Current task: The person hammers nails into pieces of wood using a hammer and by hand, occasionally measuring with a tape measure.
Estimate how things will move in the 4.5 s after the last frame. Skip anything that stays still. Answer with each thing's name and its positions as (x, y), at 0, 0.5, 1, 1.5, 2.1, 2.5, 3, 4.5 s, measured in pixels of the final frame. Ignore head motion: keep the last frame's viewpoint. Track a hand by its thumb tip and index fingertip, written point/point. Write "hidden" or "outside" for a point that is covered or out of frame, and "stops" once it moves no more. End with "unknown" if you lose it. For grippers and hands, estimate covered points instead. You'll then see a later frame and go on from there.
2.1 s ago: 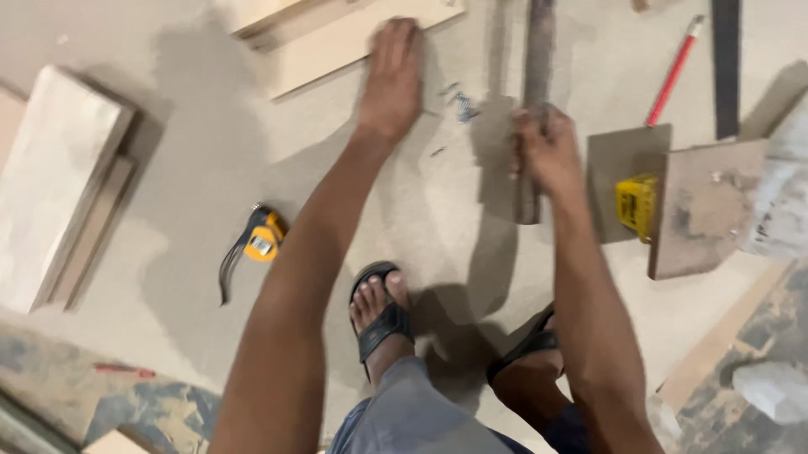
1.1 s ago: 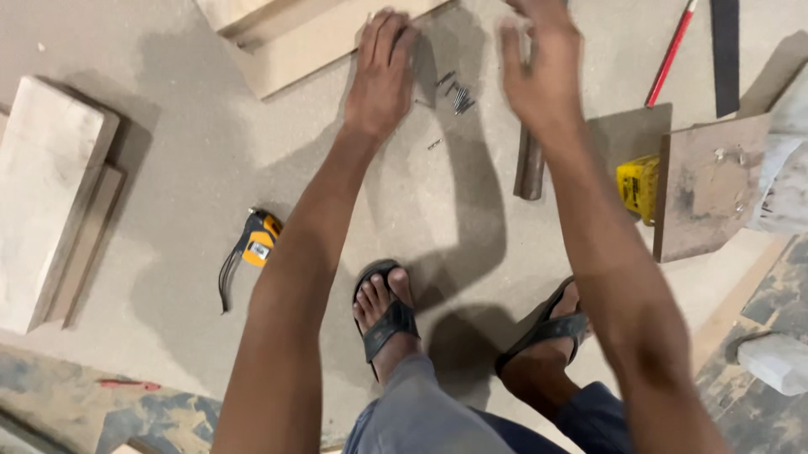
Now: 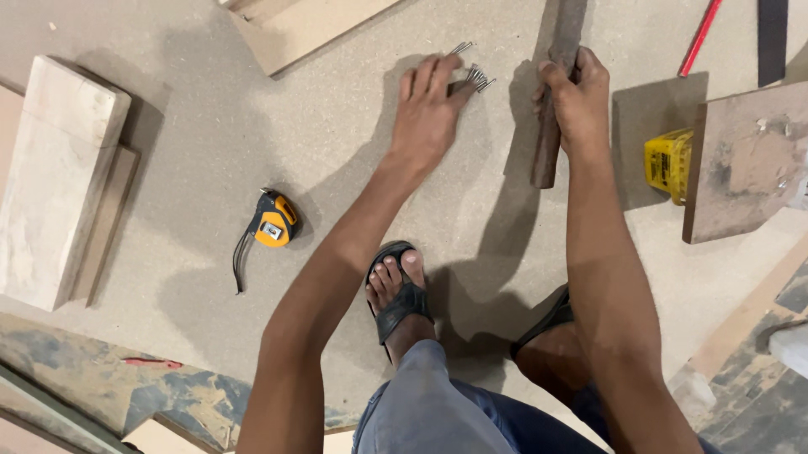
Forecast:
ball-peen hammer: (561, 63) (563, 64) (562, 67) (559, 69) (559, 66) (500, 47) (355, 102) (257, 129)
small steel nail: hidden hidden hidden (436, 68) (440, 88) (279, 61) (255, 63) (247, 59)
left hand: (450, 96)/(470, 84) (476, 90)/(478, 84) (453, 82)/(460, 73) (433, 77)/(436, 61) (439, 96)/(441, 90) (286, 74)/(281, 60) (254, 67)/(246, 60) (236, 84)/(217, 63)
right hand: (544, 62)/(547, 57) (544, 63)/(549, 59) (544, 63)/(549, 58) (544, 60)/(550, 57) (547, 58)/(548, 49) (495, 53)/(500, 34) (392, 125)/(394, 104) (335, 149)/(342, 122)

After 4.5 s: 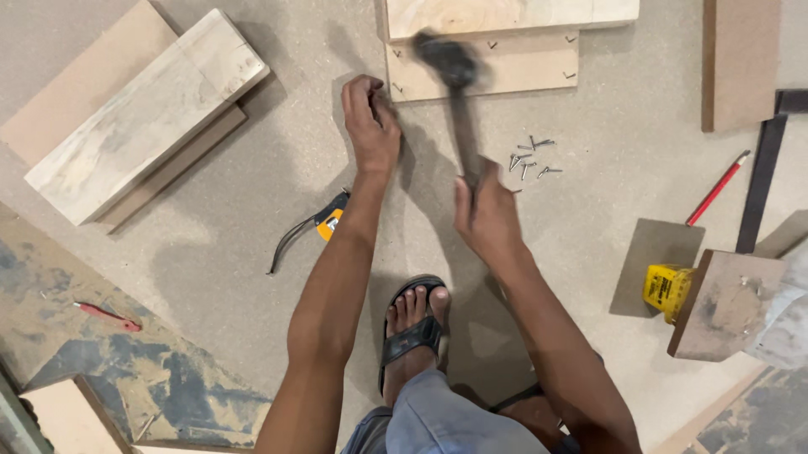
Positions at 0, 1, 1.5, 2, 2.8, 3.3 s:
ball-peen hammer: (466, 139) (575, 176) (596, 185) (596, 187) (592, 183) (581, 186)
small steel nail: (398, 90) (394, 102) (383, 103) (373, 104) stops
left hand: (374, 102)/(375, 81) (400, 104)/(393, 98) (411, 111)/(401, 94) (513, 173)/(520, 167) (462, 108)/(464, 99) (462, 102)/(461, 95)
right hand: (461, 181)/(477, 164) (552, 184)/(552, 190) (580, 184)/(575, 191) (580, 185)/(575, 193) (573, 187)/(571, 194) (561, 196)/(561, 192)

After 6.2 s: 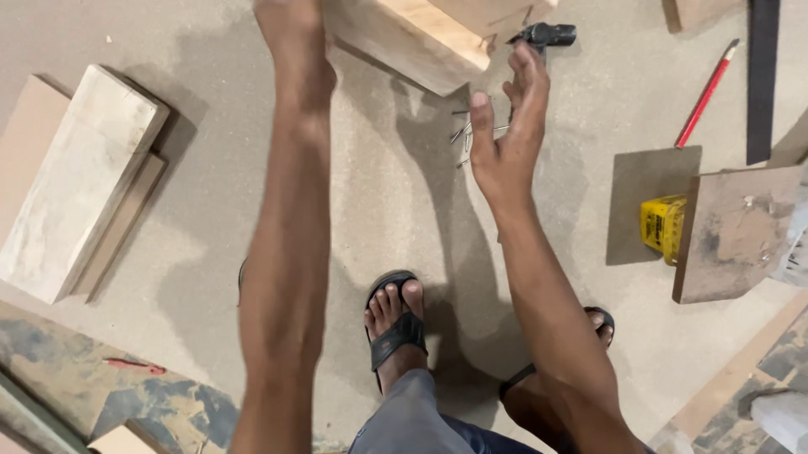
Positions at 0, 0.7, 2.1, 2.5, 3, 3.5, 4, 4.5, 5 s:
ball-peen hammer: (525, 126) (525, 126) (566, 135) (548, 137) (468, 161) (388, 182) (392, 182) (382, 178) (325, 145)
wood block nailed to an MDF board: (423, 28) (359, 53) (279, 79) stops
small steel nail: hidden hidden hidden (453, 122) (336, 108) hidden hidden hidden hidden
left hand: outside (377, 60)/(358, 55) unknown
right hand: (482, 100)/(524, 61) (537, 147)/(588, 121) (565, 117)/(540, 128) (552, 112)/(533, 124) (478, 150)/(480, 155) (403, 184)/(406, 186) (403, 189)/(406, 188) (401, 187)/(402, 185) (385, 166)/(391, 142)

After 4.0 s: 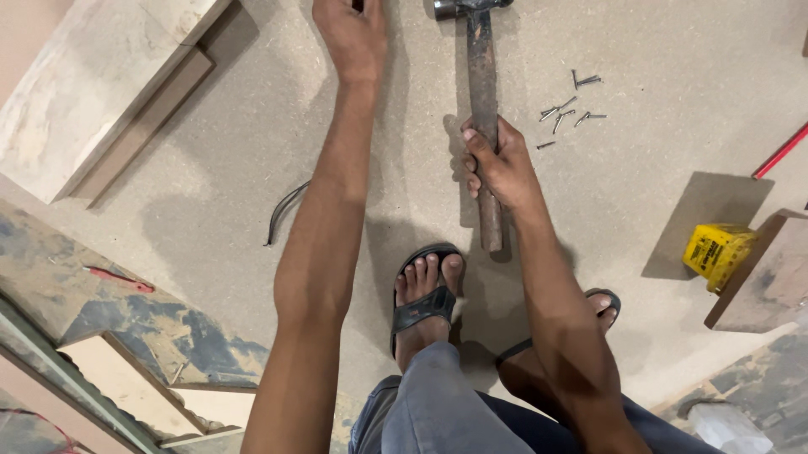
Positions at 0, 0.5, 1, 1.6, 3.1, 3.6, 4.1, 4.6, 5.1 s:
ball-peen hammer: (485, 116) (478, 110) (467, 46) (449, 38) (581, 103) (631, 112) (639, 107) (646, 97) (646, 91)
left hand: outside/(365, 4) outside outside outside (407, 48)/(403, 20) (523, 122)/(528, 115) (568, 11)/(567, 1) outside outside
right hand: (465, 131)/(464, 132) (464, 129)/(462, 127) (470, 98)/(486, 71) (456, 94)/(475, 62) (551, 117)/(554, 116) (609, 106)/(611, 109) (611, 114)/(611, 111) (613, 110)/(612, 109) (614, 106)/(610, 106)

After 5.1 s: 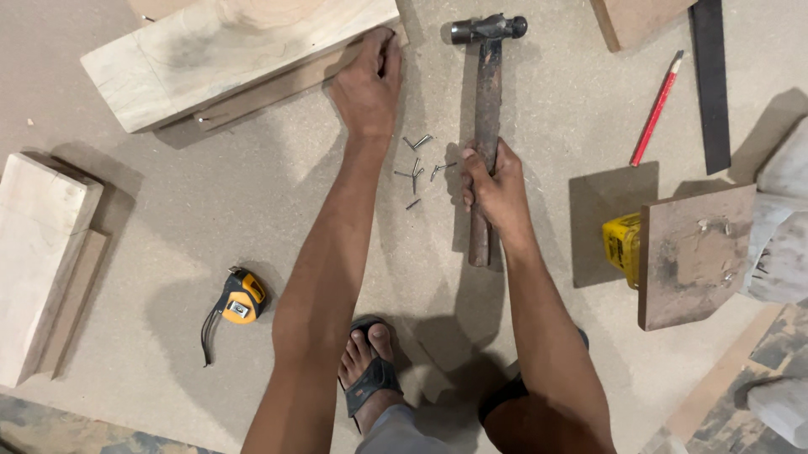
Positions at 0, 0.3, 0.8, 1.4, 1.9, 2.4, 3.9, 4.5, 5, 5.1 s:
ball-peen hammer: (486, 132) (471, 115) (471, 99) (506, 113) (488, 135) (488, 137) (491, 142) (491, 134) stops
small steel nail: hidden hidden hidden hidden hidden hidden (374, 149) (303, 91) stops
left hand: (393, 46)/(388, 37) (388, 51)/(383, 39) (387, 50)/(381, 42) (379, 63)/(375, 60) (385, 89)/(384, 82) (407, 142)/(418, 132) (372, 157)/(373, 156) (306, 99)/(303, 87) stops
right hand: (467, 154)/(467, 154) (468, 158)/(477, 144) (469, 151)/(486, 127) (466, 156)/(480, 141) (470, 138)/(469, 140) (471, 137)/(471, 142) (473, 133)/(473, 139) (478, 144)/(475, 149) (479, 148)/(479, 151) (470, 153)/(475, 151)

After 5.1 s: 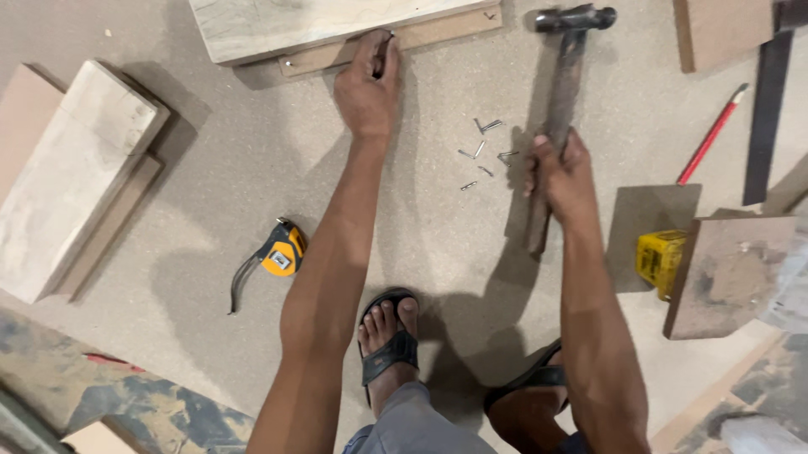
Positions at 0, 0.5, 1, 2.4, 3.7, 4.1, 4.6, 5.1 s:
ball-peen hammer: (558, 124) (456, 109) (472, 109) (546, 171) (585, 160) stops
wood block nailed to an MDF board: (341, 19) (341, 19) (341, 19) (341, 19) hidden (384, 71) (388, 82) (357, 85)
left hand: (391, 44)/(384, 33) (386, 47)/(379, 36) (390, 49)/(381, 38) (385, 66)/(365, 32) unknown
right hand: (535, 138)/(537, 138) (461, 154)/(477, 129) (462, 155)/(480, 134) (529, 185)/(537, 183) (541, 178)/(586, 155) (450, 159)/(520, 75) (453, 188)/(451, 164) (426, 183)/(427, 169)

